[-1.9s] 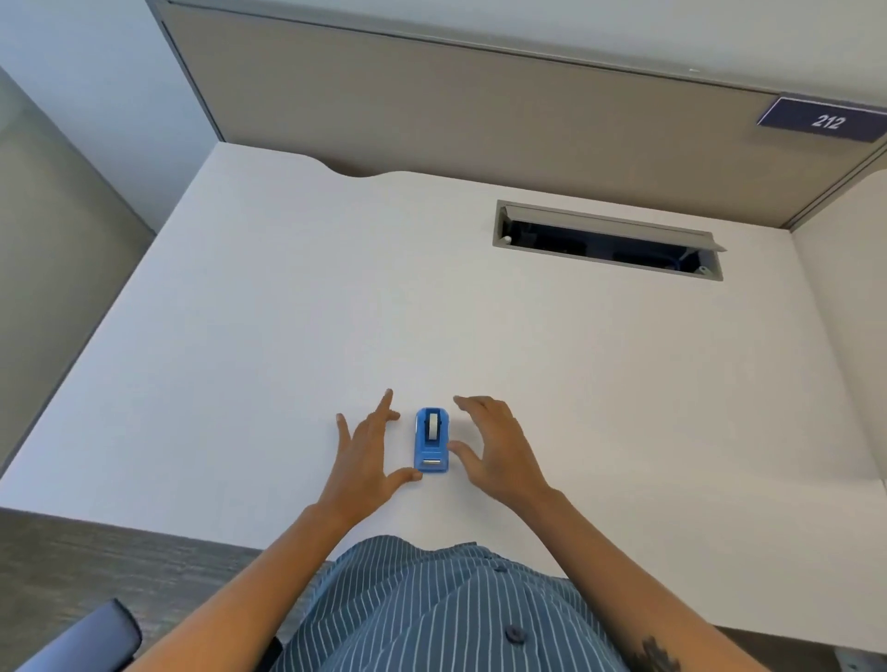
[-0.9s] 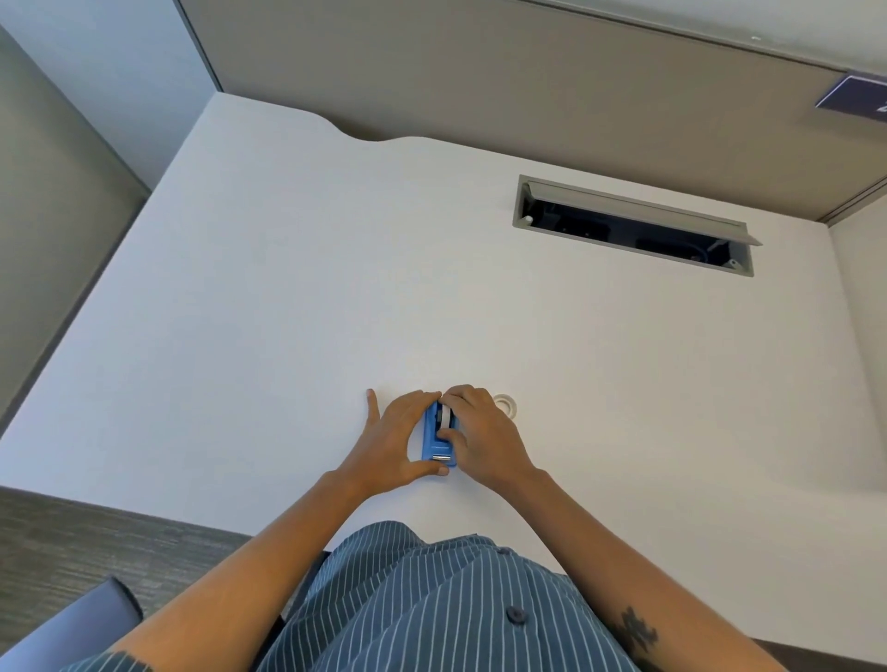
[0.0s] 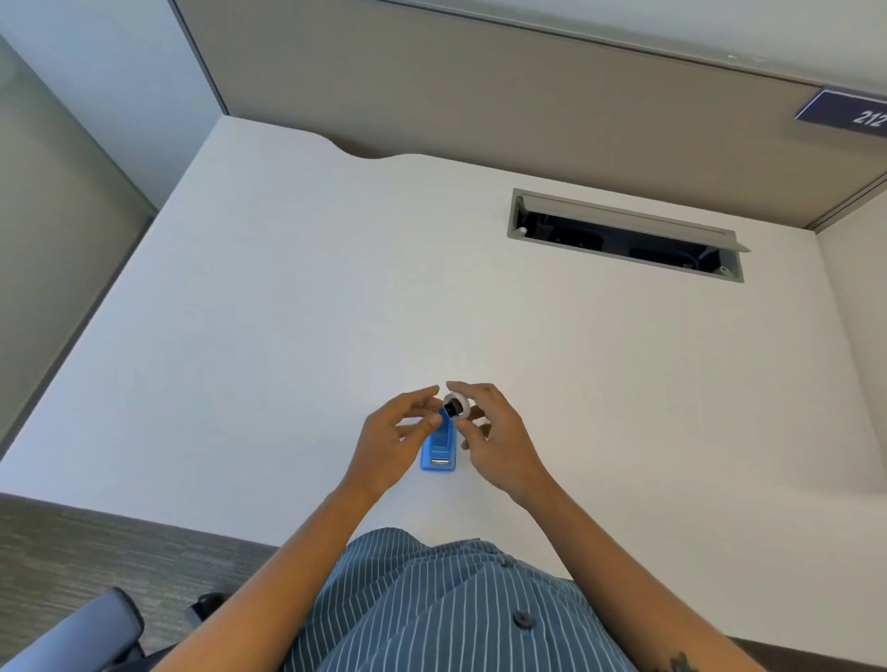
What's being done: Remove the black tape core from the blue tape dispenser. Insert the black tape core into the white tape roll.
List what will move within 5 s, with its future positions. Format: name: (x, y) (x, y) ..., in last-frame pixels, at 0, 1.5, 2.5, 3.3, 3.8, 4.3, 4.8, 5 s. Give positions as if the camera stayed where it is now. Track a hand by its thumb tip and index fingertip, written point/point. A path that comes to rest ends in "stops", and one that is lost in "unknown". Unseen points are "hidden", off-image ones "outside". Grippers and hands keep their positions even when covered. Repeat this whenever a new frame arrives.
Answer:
black tape core: (453, 407) (478, 455) (553, 417) (553, 414) (555, 413) (555, 426) stops
white tape roll: (456, 406) (475, 453) (470, 460) (479, 453) (487, 455) (490, 422) (478, 376) (479, 374)
left hand: (434, 417)/(435, 389) (467, 451)/(469, 443) (466, 454)/(469, 448) (475, 441)/(480, 435) (480, 444)/(485, 439) (484, 420)/(485, 417) (466, 370)/(468, 373) (468, 368)/(468, 372)
right hand: (463, 420)/(451, 385) (476, 458)/(477, 416) (549, 426)/(550, 412) (554, 429)/(555, 405) (552, 430)/(552, 396) (557, 434)/(546, 421) (542, 435)/(546, 425) (541, 434)/(547, 424)

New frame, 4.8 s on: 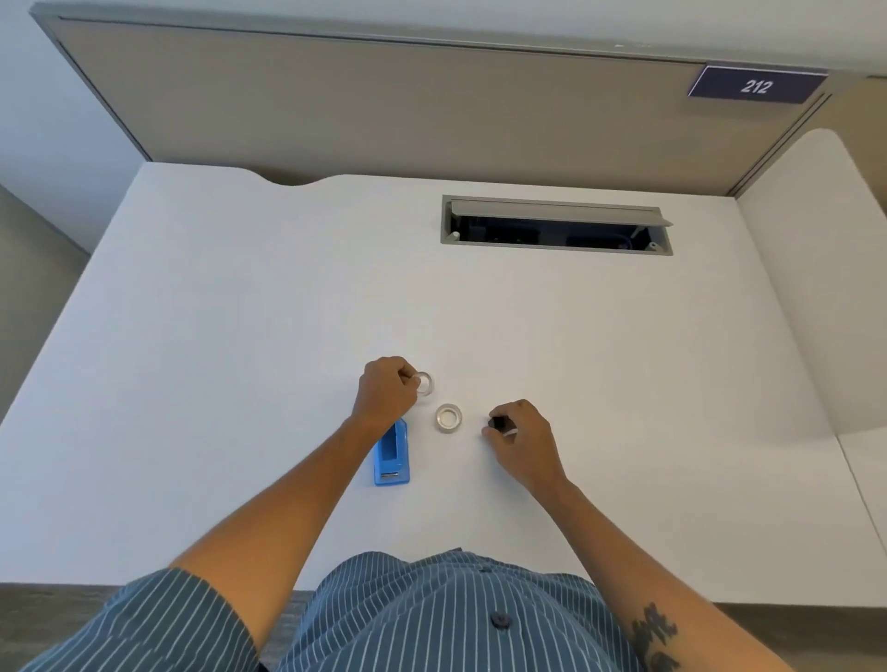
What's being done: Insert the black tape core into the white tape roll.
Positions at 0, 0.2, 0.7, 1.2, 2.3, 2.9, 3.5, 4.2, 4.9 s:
black tape core: (499, 423) (500, 423) (500, 420) (500, 420) (476, 409) (456, 422) (454, 434) (453, 435) (450, 443)
white tape roll: (448, 417) (448, 417) (448, 417) (451, 420) (448, 412) (445, 426) (444, 436) (444, 437) (450, 444)
left hand: (409, 380)/(412, 382) (411, 377)/(412, 381) (421, 379)/(418, 368) (436, 431)/(469, 409) (448, 414)/(447, 385) (441, 425)/(445, 404) (443, 440)/(441, 414) (428, 440)/(446, 421) (438, 448)/(434, 424)
right hand: (492, 432)/(495, 422) (491, 432)/(495, 421) (491, 429)/(496, 419) (491, 430)/(497, 418) (476, 414)/(477, 397) (462, 429)/(462, 409) (460, 442)/(455, 421) stops

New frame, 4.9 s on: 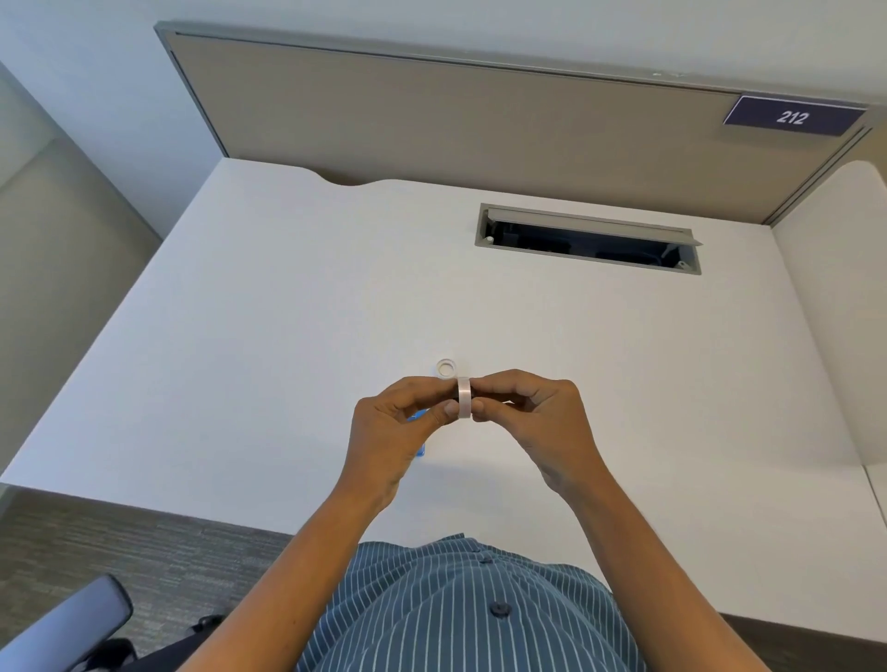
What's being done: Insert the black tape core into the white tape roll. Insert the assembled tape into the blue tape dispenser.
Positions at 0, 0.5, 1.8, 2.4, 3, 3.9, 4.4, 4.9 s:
black tape core: (464, 398) (460, 399) (395, 413) (402, 407) stops
white tape roll: (464, 398) (466, 402) (403, 413) (412, 408) stops
left hand: (454, 400)/(452, 380) (459, 406)/(456, 384) (396, 422)/(393, 400) (402, 422)/(399, 401) (405, 422)/(397, 399) (408, 417)/(400, 396) (406, 420)/(396, 395) (403, 425)/(395, 398)
right hand: (475, 404)/(473, 381) (472, 409)/(473, 385) (408, 418)/(412, 403) (415, 411)/(415, 404) (417, 412)/(417, 404) (422, 412)/(420, 405) (424, 411)/(422, 399) (408, 421)/(408, 395)

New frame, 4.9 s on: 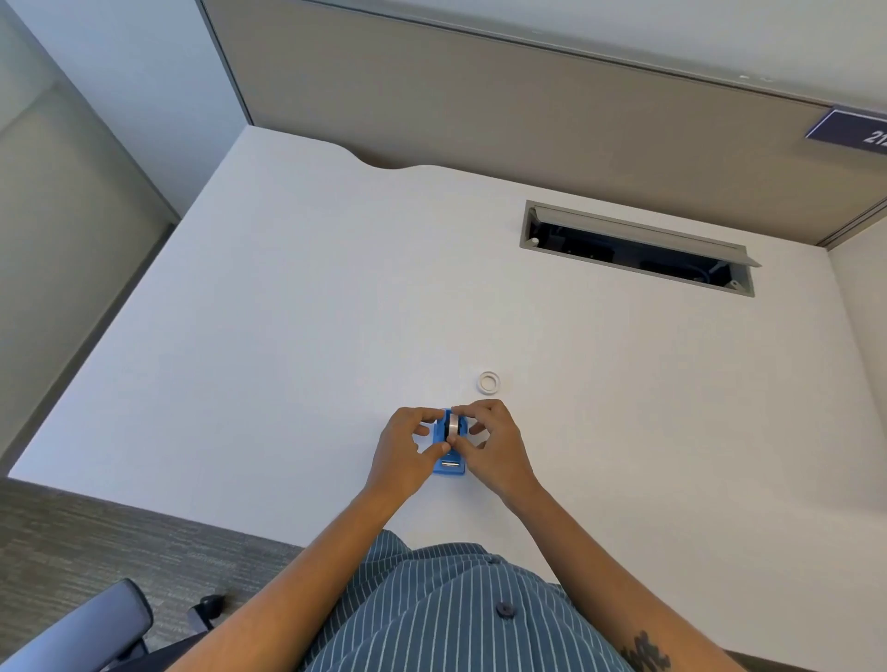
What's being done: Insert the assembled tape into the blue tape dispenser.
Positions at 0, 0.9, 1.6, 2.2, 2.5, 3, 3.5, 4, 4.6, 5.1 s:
left hand: (446, 444)/(438, 413) (452, 441)/(449, 410) (455, 440)/(452, 415) (454, 442)/(452, 412) (452, 478)/(446, 407) (445, 474)/(450, 407) (446, 475)/(450, 407) (447, 474)/(452, 407) (447, 473)/(450, 406) (452, 468)/(451, 402)
right hand: (451, 440)/(452, 412) (460, 433)/(455, 423) (461, 426)/(457, 418) (466, 423)/(459, 425) (467, 430)/(461, 431) (464, 448)/(460, 445) (464, 447)/(456, 440) (455, 449)/(452, 440) (452, 452)/(464, 447) (449, 457)/(485, 458)

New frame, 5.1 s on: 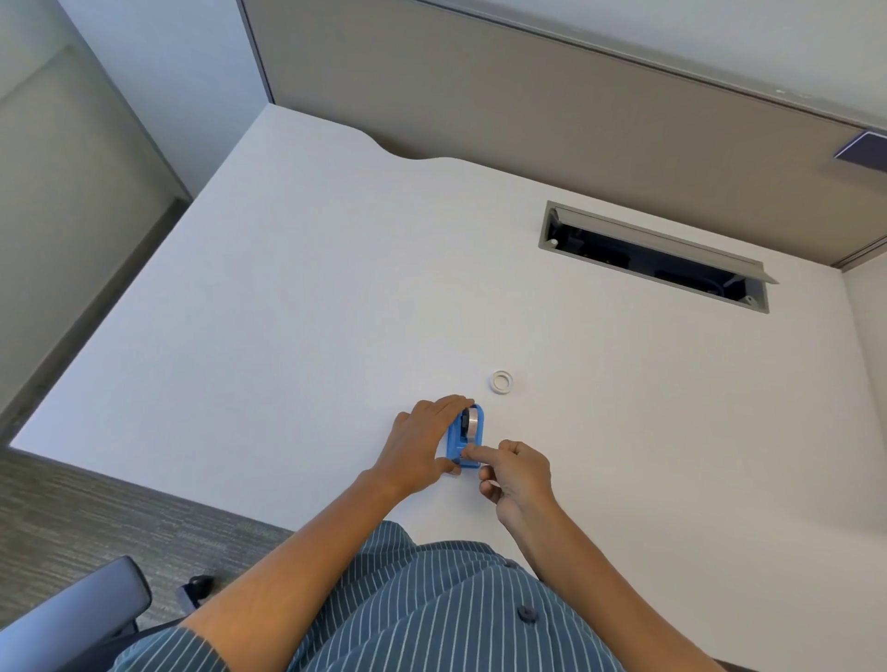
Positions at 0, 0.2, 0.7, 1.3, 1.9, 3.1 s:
right hand: (461, 455)/(498, 458) (462, 458)/(500, 460) (460, 475)/(487, 471) (459, 482)/(481, 477) (455, 472)/(486, 470) (466, 460)/(489, 460)

